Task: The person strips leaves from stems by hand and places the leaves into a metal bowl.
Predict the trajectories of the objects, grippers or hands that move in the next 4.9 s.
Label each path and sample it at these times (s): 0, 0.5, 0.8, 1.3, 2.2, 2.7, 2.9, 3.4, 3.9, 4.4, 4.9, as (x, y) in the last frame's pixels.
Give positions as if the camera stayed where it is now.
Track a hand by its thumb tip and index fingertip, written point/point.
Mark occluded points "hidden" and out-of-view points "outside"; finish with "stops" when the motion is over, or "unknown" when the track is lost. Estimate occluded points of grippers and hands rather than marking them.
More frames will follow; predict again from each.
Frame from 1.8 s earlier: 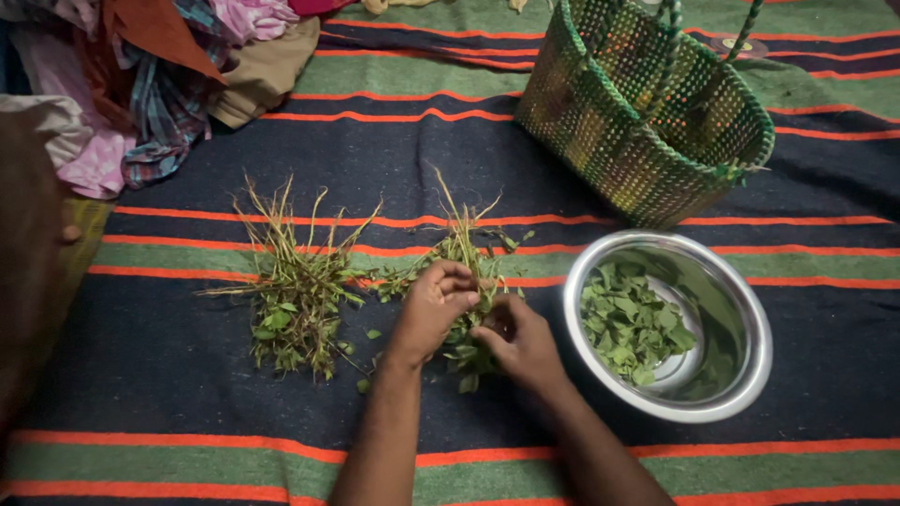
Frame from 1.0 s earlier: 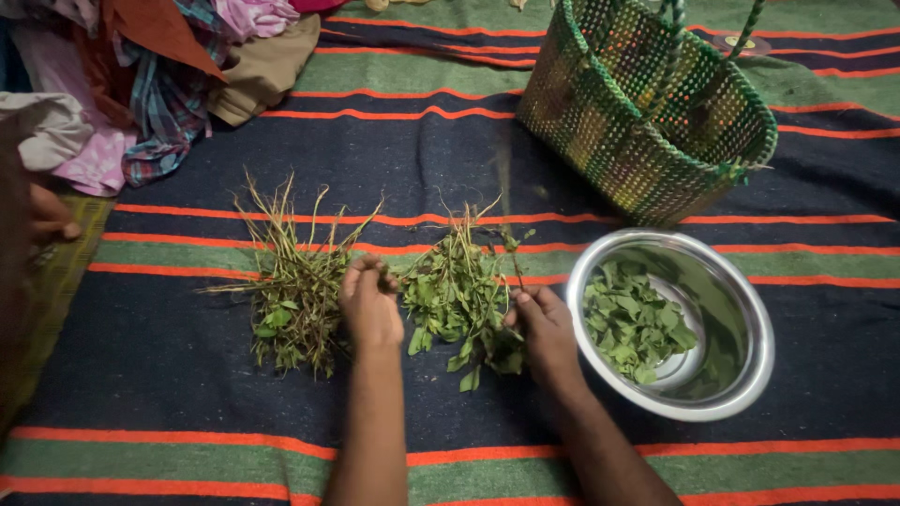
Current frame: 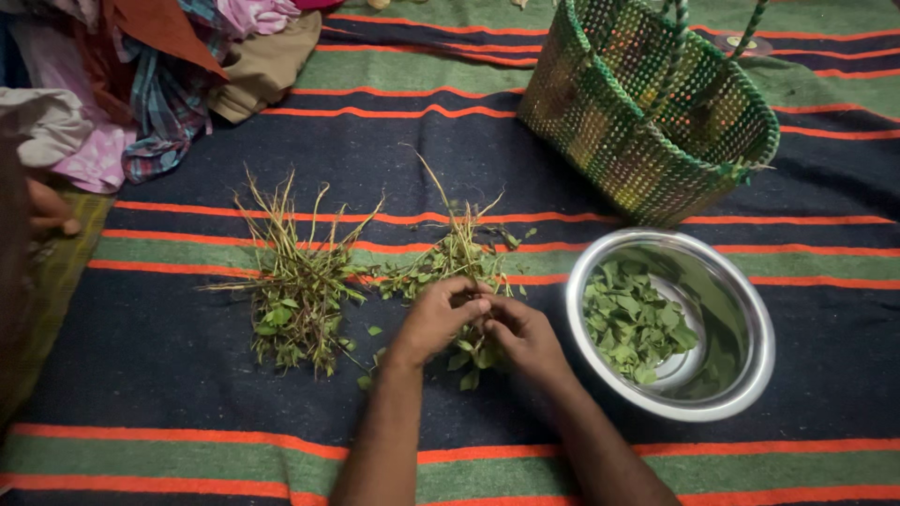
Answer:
long leafy stem: (465, 256) (420, 255) (422, 257) (415, 262) (447, 240) (461, 247) (462, 247) (451, 246) (446, 242) (456, 243) (460, 242)
left hand: (489, 303)/(493, 289) (435, 266)/(442, 267) (436, 268)/(438, 263) (446, 272)/(445, 260) (477, 294)/(475, 283) (486, 300)/(481, 292) (490, 299)/(481, 290) (482, 297)/(478, 288) (495, 307)/(485, 287) (496, 305)/(497, 294) (494, 305)/(493, 303)
right hand: (487, 323)/(476, 298) (496, 314)/(488, 299) (503, 307)/(498, 293) (507, 305)/(502, 285) (487, 313)/(482, 303) (509, 295)/(491, 309) (494, 311)/(490, 305) (507, 304)/(496, 301) (511, 304)/(498, 312) (512, 300)/(499, 319) (500, 310)/(498, 318)

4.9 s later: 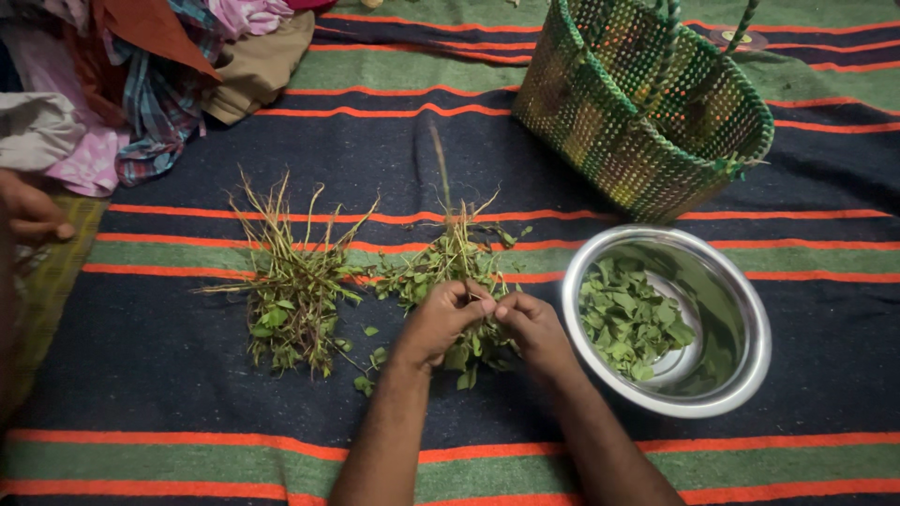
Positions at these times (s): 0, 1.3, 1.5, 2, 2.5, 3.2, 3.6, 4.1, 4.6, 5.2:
long leafy stem: (456, 242) (419, 243) (419, 247) (424, 240) (419, 240) (417, 240) (419, 240) (412, 241) (414, 240) (401, 267)
left hand: (491, 304)/(490, 303) (468, 274)/(488, 278) (470, 268)/(492, 270) (481, 292)/(486, 269) (483, 310)/(484, 269) (484, 303)/(487, 280) (489, 310)/(489, 278) (485, 306)/(486, 281) (486, 297)/(489, 282) (471, 279)/(484, 281)
right hand: (498, 309)/(495, 317) (472, 333)/(479, 318) (482, 326)/(490, 322) (493, 310)/(490, 313) (494, 311)/(489, 308) (510, 306)/(504, 295) (495, 314)/(494, 313) (509, 318)/(499, 300) (503, 317)/(505, 313) (488, 316)/(490, 309)

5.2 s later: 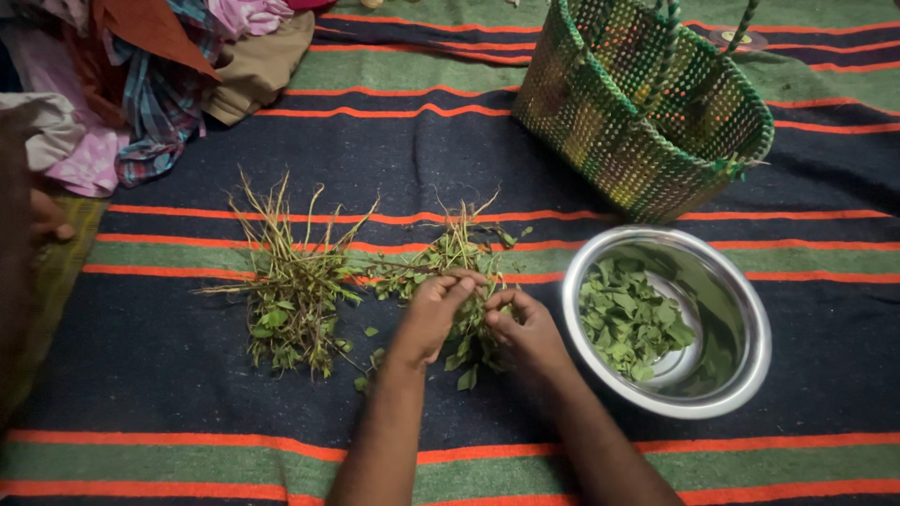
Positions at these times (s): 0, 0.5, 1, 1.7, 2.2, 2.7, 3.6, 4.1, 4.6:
long leafy stem: (401, 267) (387, 295) (422, 250) (397, 245) (404, 242) (393, 263) (470, 237) (443, 236) (441, 216)
left hand: (471, 278)/(484, 280) (485, 292)/(490, 287) (487, 296)/(491, 293) (474, 282)/(490, 286) (480, 284)/(493, 289) (485, 290)/(497, 289) (490, 297)/(498, 287) (487, 299)/(497, 283) (425, 278)/(445, 267)
right hand: (488, 316)/(490, 309) (486, 312)/(490, 304) (499, 302)/(493, 305) (505, 297)/(500, 296) (495, 310)/(496, 309) (505, 311)/(499, 310) (493, 306)/(493, 305) (511, 303)/(512, 303) (599, 289)/(605, 278)

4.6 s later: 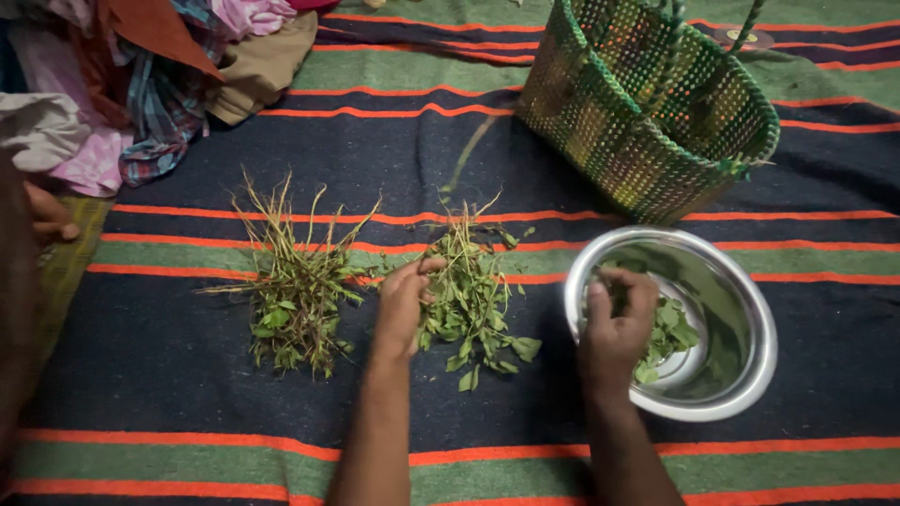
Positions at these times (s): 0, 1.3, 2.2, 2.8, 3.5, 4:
left hand: (423, 280)/(443, 269) (408, 272)/(407, 268) (471, 284)/(477, 276) (461, 285)/(454, 275) (476, 298)/(471, 270) (451, 270)/(464, 269)
right hand: (597, 290)/(603, 279) (563, 288)/(603, 251) (552, 296)/(553, 282) (518, 307)/(518, 281) (490, 318)/(494, 293) (501, 309)/(496, 301)

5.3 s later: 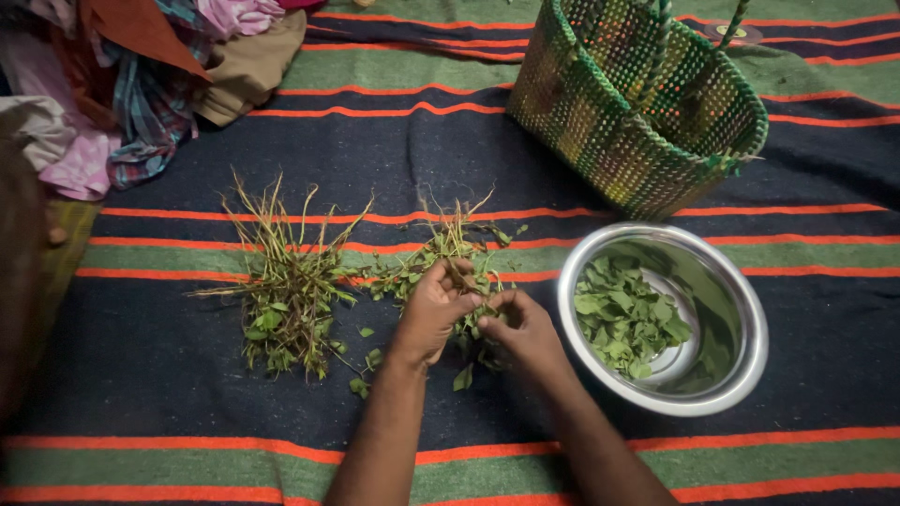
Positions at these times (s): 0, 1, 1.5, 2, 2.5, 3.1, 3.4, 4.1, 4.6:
short leafy sprig: (470, 288) (456, 284) (458, 283) (452, 282) (461, 286) (468, 286) (472, 291) (464, 287) (482, 295)
left hand: (481, 300)/(472, 268) (464, 283)/(453, 255) (473, 293)/(470, 263) (469, 281)/(467, 263) (482, 282)/(478, 267) (486, 297)/(481, 276) (490, 299)/(489, 284) (474, 301)/(475, 286) (488, 306)/(487, 297)
right hand: (482, 319)/(487, 307) (500, 301)/(494, 299) (488, 309)/(486, 304) (509, 310)/(511, 308) (473, 321)/(473, 315) (489, 306)/(487, 309) (488, 311)/(489, 316) (511, 299)/(509, 294) (495, 303)/(496, 300)

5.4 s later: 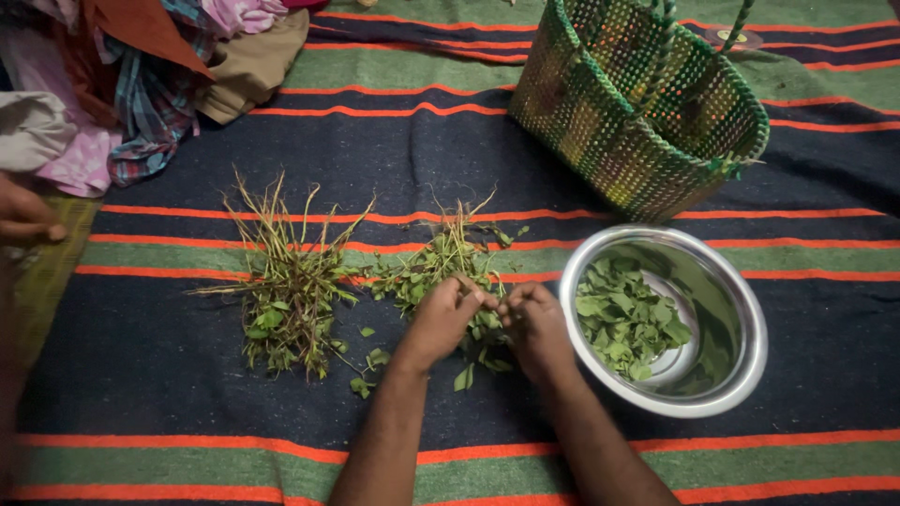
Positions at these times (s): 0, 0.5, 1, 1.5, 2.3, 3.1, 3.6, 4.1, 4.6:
short leafy sprig: (482, 295) (486, 297) (492, 297) (477, 297) (481, 299) (481, 299) (486, 300) (419, 281) hidden
left hand: (484, 293)/(484, 299) (496, 310)/(489, 291) (499, 307)/(498, 293) (478, 287)/(479, 289) (480, 289)/(484, 292) (480, 293)/(480, 295) (486, 295)/(484, 297) (425, 276)/(426, 274) (363, 265)/(348, 252)
right hand: (505, 301)/(506, 300) (518, 295)/(512, 289) (497, 306)/(499, 303) (504, 309)/(503, 306) (497, 308)/(498, 307) (491, 307)/(496, 305) (490, 308)/(497, 305) (505, 304)/(509, 304) (552, 292)/(549, 309)

